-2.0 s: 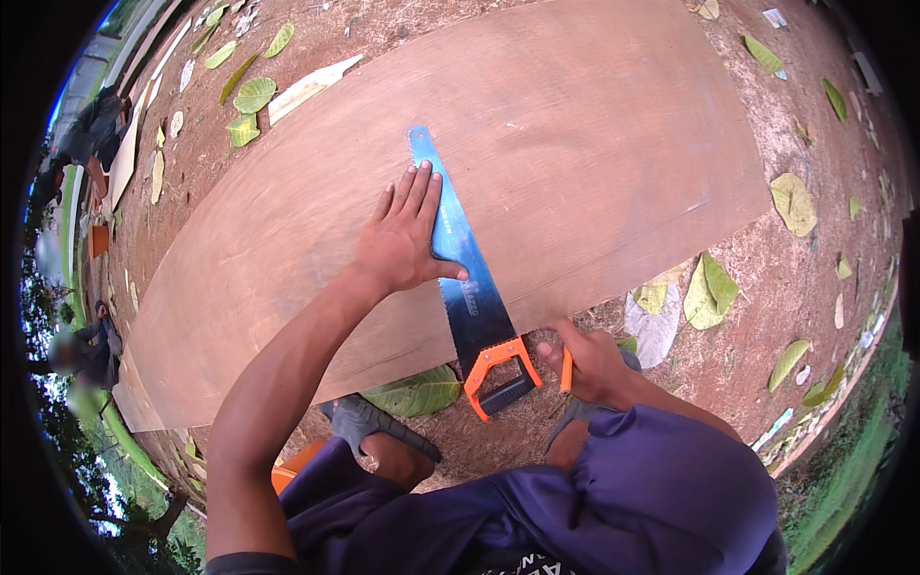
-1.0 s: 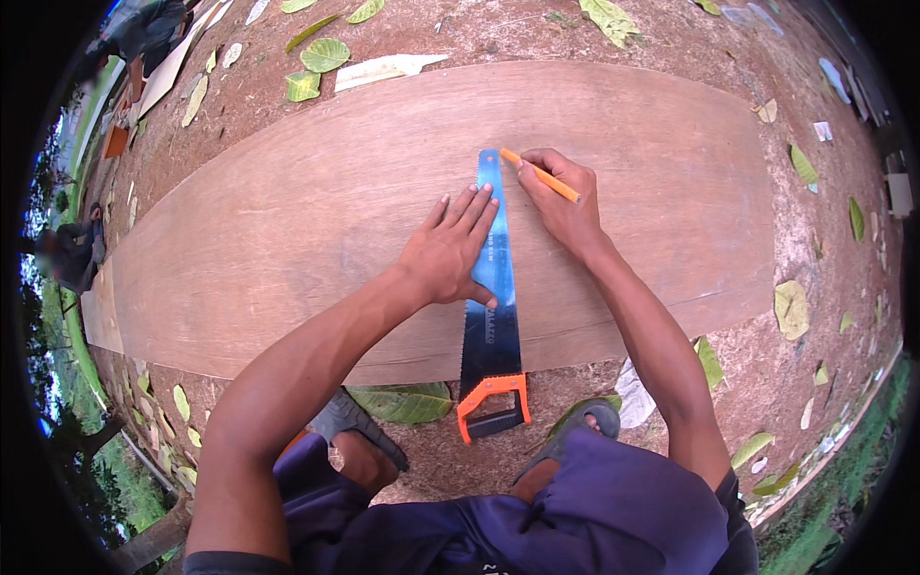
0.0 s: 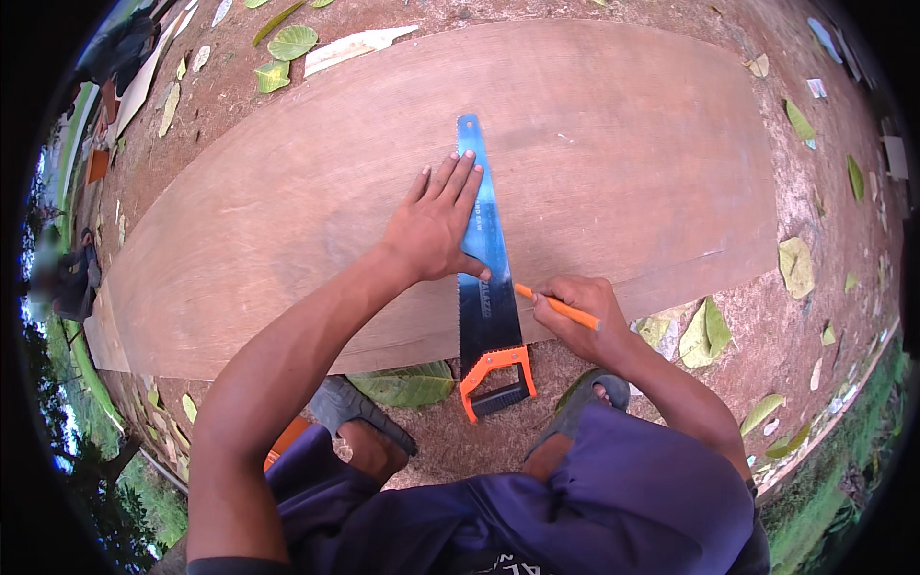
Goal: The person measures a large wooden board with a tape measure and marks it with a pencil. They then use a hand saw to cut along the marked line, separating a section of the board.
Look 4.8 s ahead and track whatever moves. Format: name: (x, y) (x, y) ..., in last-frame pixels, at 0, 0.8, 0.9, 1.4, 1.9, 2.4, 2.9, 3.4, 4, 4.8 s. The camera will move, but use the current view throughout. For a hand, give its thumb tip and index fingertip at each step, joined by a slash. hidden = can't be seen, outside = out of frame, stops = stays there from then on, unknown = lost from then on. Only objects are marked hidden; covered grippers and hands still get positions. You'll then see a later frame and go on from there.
orange carpenter pencil: (558, 306) (551, 254) (547, 215) (555, 270) (529, 134) (515, 131) (529, 107) (510, 108) (522, 137) (558, 308)
right hand: (536, 302)/(538, 298) (522, 263)/(538, 261) (518, 232)/(535, 234) (528, 281)/(541, 280) (500, 140)/(512, 142) (488, 129)/(493, 122) (505, 108)/(509, 112) (494, 112)/(496, 113) (500, 144)/(507, 146) (535, 309)/(544, 314)

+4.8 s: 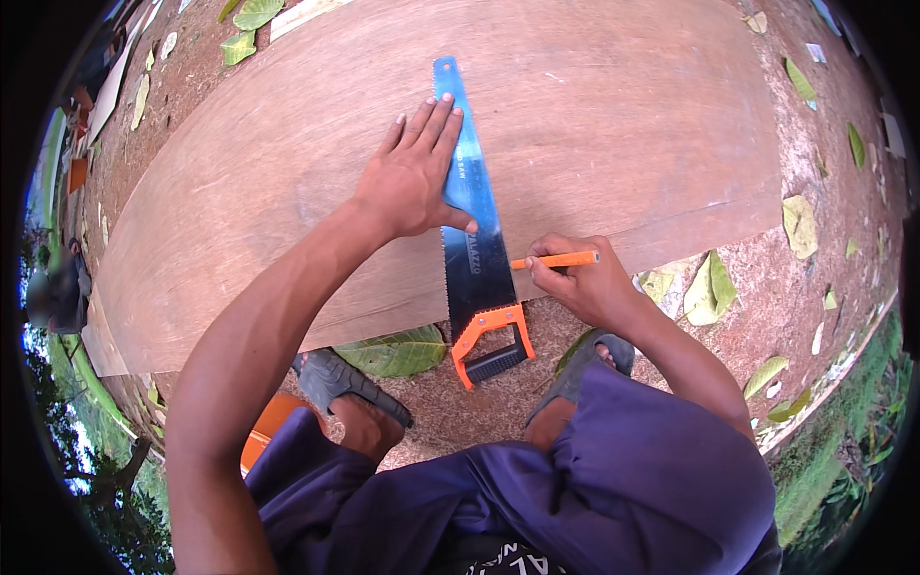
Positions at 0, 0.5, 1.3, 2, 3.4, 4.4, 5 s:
hand saw with blue blade and orange handle: (473, 234) (471, 235) (437, 260) (495, 146) (422, 27) (432, 43) (427, 28)
orange carpenter pencil: (555, 260) (575, 283) (528, 334) (631, 154) (489, 176) (472, 183) (484, 180)
left hand: (469, 228)/(452, 110) (466, 230)/(447, 112) (363, 234)/(333, 253) (522, 144)/(543, 217) (403, 12)/(417, 16) (429, 50)/outside outside
right hand: (529, 262)/(540, 267) (561, 296)/(571, 297) (512, 369)/(509, 360) (593, 163)/(604, 137) (490, 189)/(495, 137) (479, 194)/(492, 153) (482, 187)/(493, 156)

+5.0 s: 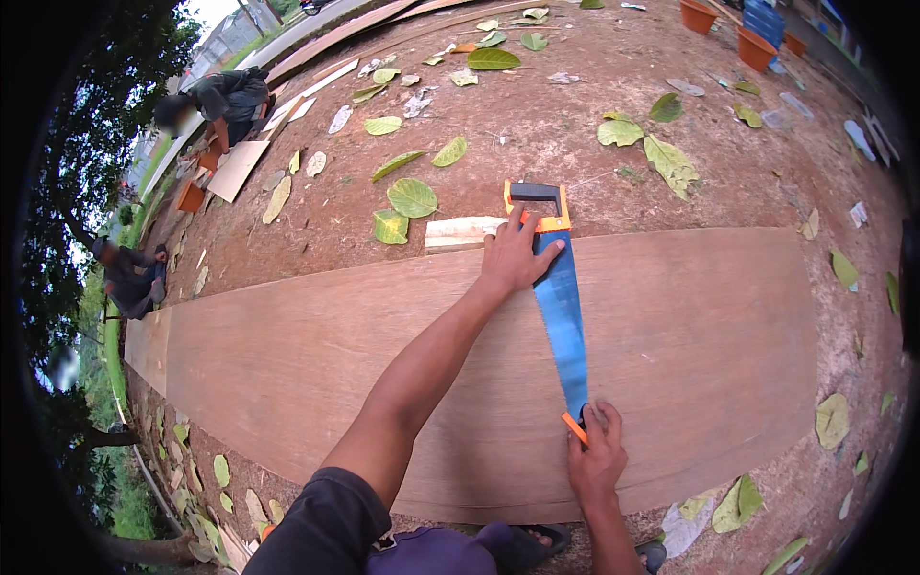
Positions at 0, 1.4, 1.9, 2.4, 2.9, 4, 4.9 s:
hand saw with blue blade and orange handle: (558, 289) (555, 314) stops
orange carpenter pencil: (576, 428) (551, 445) (559, 445) (560, 442) (544, 455) stops
left hand: (559, 248)/(532, 217) (541, 231)/(525, 211) (541, 231)/(525, 211) (542, 232)/(526, 211) (541, 231)/(524, 210) (543, 231)/(527, 210) (550, 346)/(537, 273)
right hand: (573, 433)/(588, 412) (565, 445)/(571, 432) (567, 441)/(575, 432) (568, 442)/(574, 434) (551, 460)/(572, 429) stops

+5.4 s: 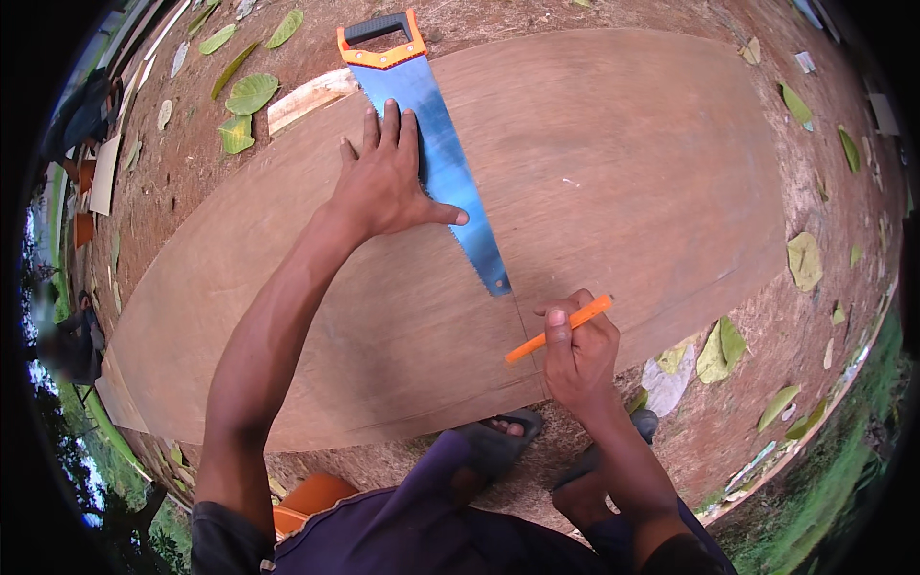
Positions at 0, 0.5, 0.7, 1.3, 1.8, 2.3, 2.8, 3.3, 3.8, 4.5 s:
orange carpenter pencil: (559, 329) (502, 128) (475, 76) (465, 66) (479, 93) (471, 79) (510, 162) (525, 212) (492, 126) (463, 69)
right hand: (537, 315)/(543, 306) (491, 119)/(492, 111) (458, 70)/(462, 68) (448, 63)/(452, 64) (461, 88)/(467, 93) (452, 74)/(459, 76) (494, 155)/(497, 159) (510, 205)/(512, 204) (477, 121)/(477, 123) (445, 72)/(451, 69)

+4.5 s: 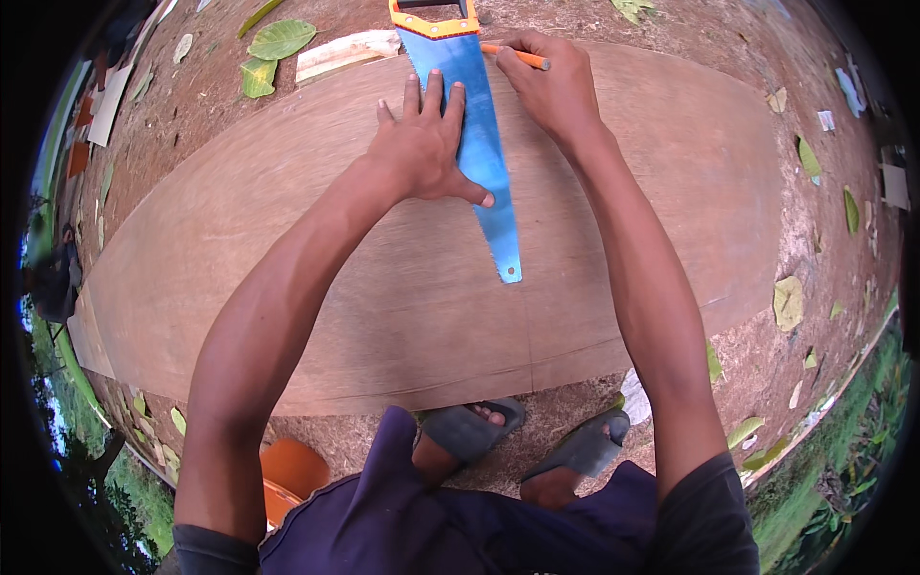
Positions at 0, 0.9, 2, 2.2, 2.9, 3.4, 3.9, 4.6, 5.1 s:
hand saw with blue blade and orange handle: (473, 124) hidden (473, 128) (473, 128) (472, 125) (471, 120) (469, 114) (331, 256) (331, 256)
orange carpenter pencil: (516, 56) (567, 264) (514, 55) (514, 46) (567, 288) (527, 259) (517, 267) (429, 352) (241, 496)
right hand: (499, 54)/(503, 53) (558, 261)/(557, 253) (498, 51)/(501, 54) (496, 41)/(503, 35) (554, 284)/(556, 278) (512, 276)/(511, 247) (499, 285)/(503, 263) (420, 389)/(407, 355) (363, 389)/(338, 355)

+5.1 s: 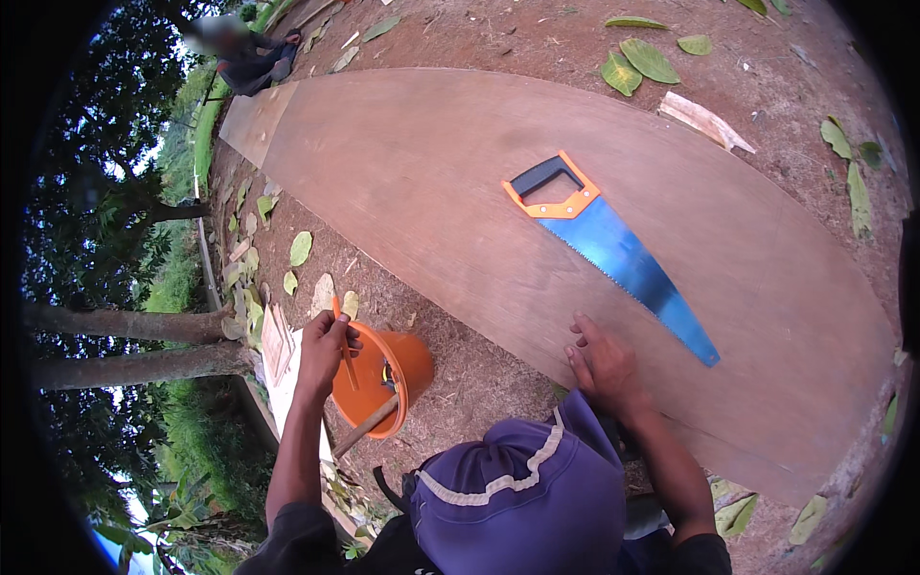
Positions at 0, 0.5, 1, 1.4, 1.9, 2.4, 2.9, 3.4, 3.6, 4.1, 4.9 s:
hand saw with blue blade and orange handle: (611, 247) (611, 247) (631, 298) (723, 309) (760, 316) (754, 331) (742, 324) stops
left hand: (345, 316)/(351, 322) (475, 236)/(450, 210) (549, 239)/(541, 224) (590, 342)/(624, 315) (739, 295)/(738, 289) (769, 188)/(768, 182) (772, 184)/(764, 179) (772, 184)/(764, 177) (773, 184)/(765, 177) (766, 163)/(762, 159) (780, 140)/(762, 185)
right hand: (568, 353)/(576, 316) (612, 352)/(617, 329) (592, 350)/(607, 324) (629, 364)/(692, 328) (745, 364)/(763, 352) (732, 397)/(747, 383) (715, 394)/(744, 382) stops

